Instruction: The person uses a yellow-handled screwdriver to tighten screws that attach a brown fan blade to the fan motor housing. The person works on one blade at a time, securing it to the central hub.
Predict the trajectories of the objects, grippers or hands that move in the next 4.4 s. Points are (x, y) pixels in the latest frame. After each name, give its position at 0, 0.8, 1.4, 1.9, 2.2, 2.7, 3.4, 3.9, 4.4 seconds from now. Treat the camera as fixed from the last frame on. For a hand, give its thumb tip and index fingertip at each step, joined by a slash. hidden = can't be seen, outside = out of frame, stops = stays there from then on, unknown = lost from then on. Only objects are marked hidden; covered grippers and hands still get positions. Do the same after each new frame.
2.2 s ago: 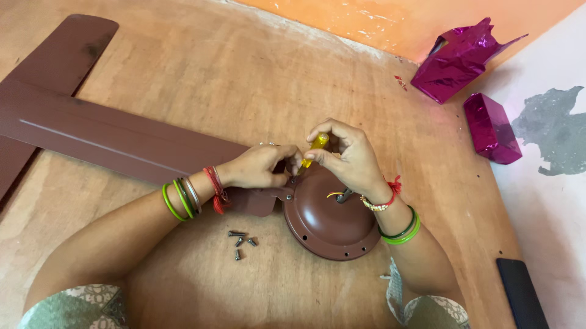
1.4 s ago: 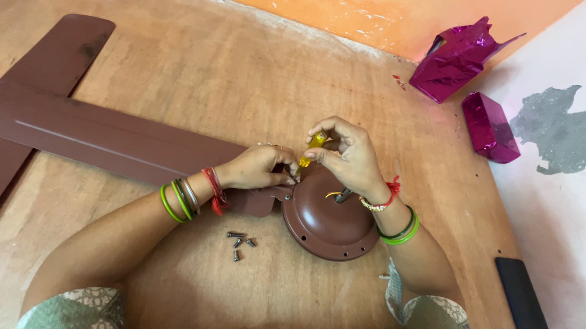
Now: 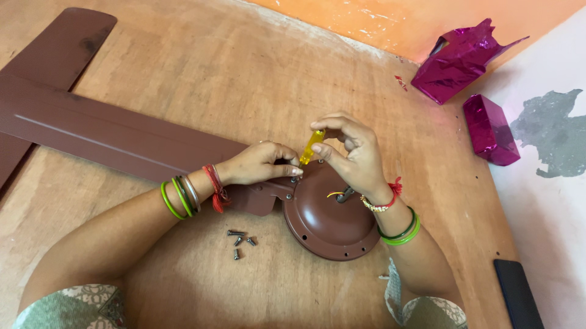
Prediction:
left hand: (299, 174)/(298, 174) (299, 174)/(298, 172) (298, 174)/(297, 170) (298, 177)/(295, 172) (298, 177)/(296, 172) (299, 176)/(298, 172) (300, 179)/(297, 172) (297, 158)/(300, 168) (296, 154)/(294, 170)

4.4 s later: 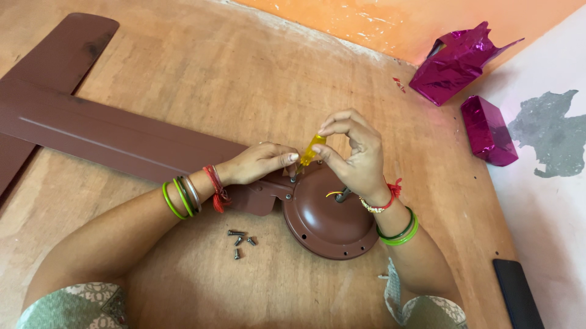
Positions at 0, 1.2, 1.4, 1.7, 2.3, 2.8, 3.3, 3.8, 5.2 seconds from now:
left hand: (296, 155)/(294, 171) (296, 157)/(301, 164) (297, 156)/(296, 170) (297, 156)/(295, 171) (296, 156)/(293, 172) (296, 157)/(297, 170) (296, 157)/(293, 171) (297, 157)/(294, 171) (285, 180)/(298, 173)
right hand: (316, 145)/(321, 134) (315, 152)/(317, 136) (316, 147)/(321, 135) (317, 145)/(323, 136) (313, 149)/(321, 136) (316, 146)/(318, 131) (313, 151)/(320, 139) (310, 156)/(319, 136) (319, 142)/(319, 128)

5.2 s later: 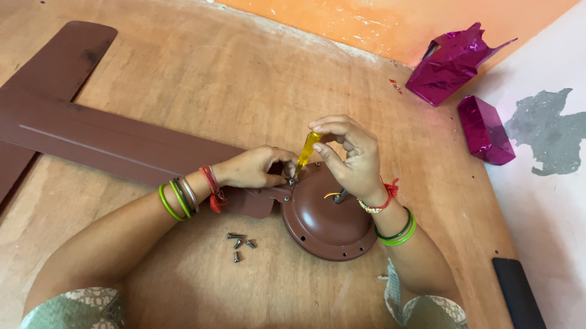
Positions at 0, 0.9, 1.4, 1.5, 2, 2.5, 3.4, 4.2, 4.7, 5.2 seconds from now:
left hand: (284, 183)/(296, 176) (283, 161)/(292, 143) (282, 162)/(291, 139) (282, 162)/(291, 137) (283, 163)/(292, 135) (286, 161)/(292, 137) (277, 136)/(289, 140) (279, 166)/(293, 141) (281, 161)/(295, 141) (284, 183)/(302, 170)

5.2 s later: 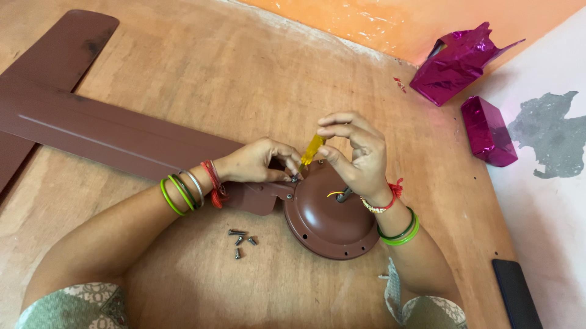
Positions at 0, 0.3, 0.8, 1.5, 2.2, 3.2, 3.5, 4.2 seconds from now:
yellow-handled screwdriver: (312, 150) (311, 151) (313, 152) (313, 153) (310, 154) (321, 146) (322, 144) (332, 144)
small metal screw: (294, 177) (295, 178) (295, 179) (295, 179) (295, 179) (291, 172) (291, 172) (273, 207)
left hand: (287, 180)/(305, 167) (288, 180)/(303, 167) (288, 180)/(301, 169) (288, 180)/(302, 166) (288, 179)/(302, 166) (290, 177)/(290, 172) (291, 180)/(291, 175) (265, 218)/(277, 209)
right hand: (323, 148)/(323, 135) (324, 144)/(320, 134) (322, 144)/(324, 135) (318, 150)/(325, 138) (317, 151)/(322, 138) (338, 137)/(351, 112) (338, 137)/(351, 113) (348, 133)/(371, 103)

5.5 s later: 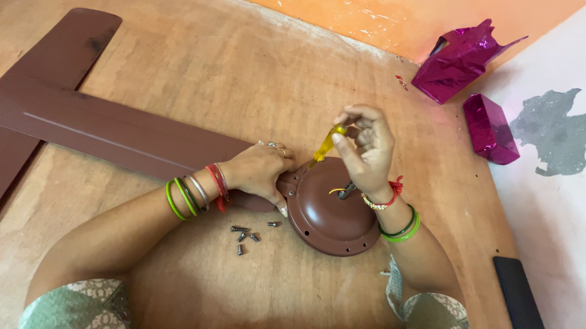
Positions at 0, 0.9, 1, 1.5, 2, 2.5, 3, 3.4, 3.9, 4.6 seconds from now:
yellow-handled screwdriver: (324, 147) (305, 168) (306, 168) (308, 168) (310, 170) (307, 172) (309, 172) stops
left hand: (282, 216)/(291, 169) (285, 216)/(287, 175) (284, 216)/(290, 173) (284, 216)/(285, 174) (283, 218)/(284, 176) (283, 215)/(287, 175) (283, 216)/(288, 172) (287, 206)/(287, 176) (290, 199)/(292, 187) (290, 199)/(294, 189)
right hand: (336, 136)/(348, 110) (313, 158)/(311, 153) (316, 158)/(313, 152) (311, 161)/(314, 148) (317, 164)/(328, 158) (317, 166)/(324, 162) (310, 176)/(312, 158) (310, 167)/(315, 154) (312, 167)/(314, 154) (314, 166)/(310, 152)

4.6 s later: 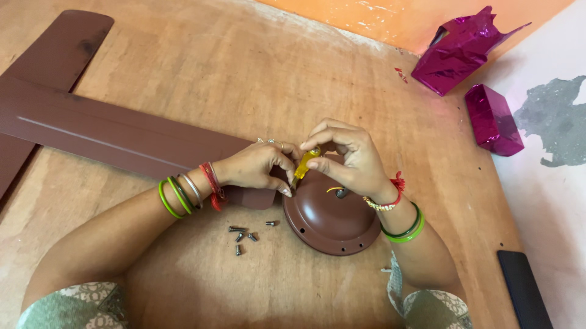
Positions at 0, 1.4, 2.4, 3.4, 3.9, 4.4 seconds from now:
left hand: (288, 197)/(292, 187) (291, 196)/(296, 164) (291, 200)/(294, 167) (284, 202)/(291, 171) (288, 203)/(297, 163) (287, 202)/(294, 162)
right hand: (310, 164)/(306, 149) (303, 173)/(306, 158) (306, 157)/(296, 139) (308, 172)/(298, 159) (306, 170)/(300, 158) (310, 167)/(295, 154)

